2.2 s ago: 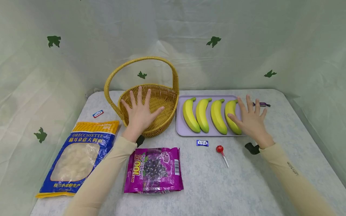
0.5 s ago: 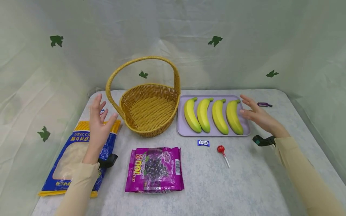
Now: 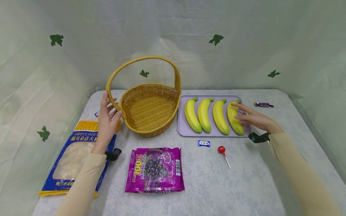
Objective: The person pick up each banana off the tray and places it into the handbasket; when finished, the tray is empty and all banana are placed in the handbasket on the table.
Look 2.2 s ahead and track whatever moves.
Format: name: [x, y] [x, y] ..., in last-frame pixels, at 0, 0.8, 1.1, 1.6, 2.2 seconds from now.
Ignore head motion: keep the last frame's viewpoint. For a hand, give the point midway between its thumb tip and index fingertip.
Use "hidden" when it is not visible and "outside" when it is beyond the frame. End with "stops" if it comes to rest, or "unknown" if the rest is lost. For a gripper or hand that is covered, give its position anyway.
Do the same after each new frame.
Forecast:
yellow banana: [233, 118] [232, 116] [222, 114] [191, 114] [156, 107]
right hand: [228, 111] [224, 111] [214, 110] [183, 112] [149, 105]

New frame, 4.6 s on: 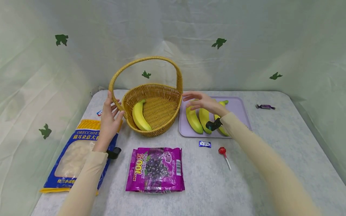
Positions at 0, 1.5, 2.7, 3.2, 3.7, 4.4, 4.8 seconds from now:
yellow banana: [220, 118] [219, 118] [186, 115] [159, 109] [148, 108] [149, 114] [149, 114]
right hand: [180, 100] [213, 112] [178, 110] [152, 104] [141, 105] [142, 114] [143, 111]

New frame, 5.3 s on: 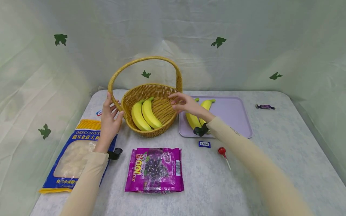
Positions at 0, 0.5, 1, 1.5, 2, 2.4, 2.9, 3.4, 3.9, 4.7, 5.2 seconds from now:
yellow banana: [204, 116] [204, 116] [204, 116] [204, 116] [201, 115] [189, 114] [171, 112] [161, 107] [156, 105] [157, 108] [157, 108]
right hand: [166, 102] [197, 105] [201, 112] [196, 112] [194, 111] [182, 111] [165, 111] [154, 104] [149, 103] [149, 110] [149, 107]

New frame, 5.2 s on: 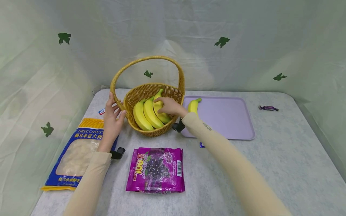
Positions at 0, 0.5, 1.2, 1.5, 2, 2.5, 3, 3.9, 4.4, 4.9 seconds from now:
yellow banana: [193, 110] [193, 110] [193, 110] [193, 110] [193, 118] [192, 118] [191, 118] [167, 110] [163, 103] [165, 102]
right hand: [151, 107] [164, 100] [191, 105] [193, 110] [187, 111] [185, 112] [186, 110] [164, 106] [158, 98] [157, 98]

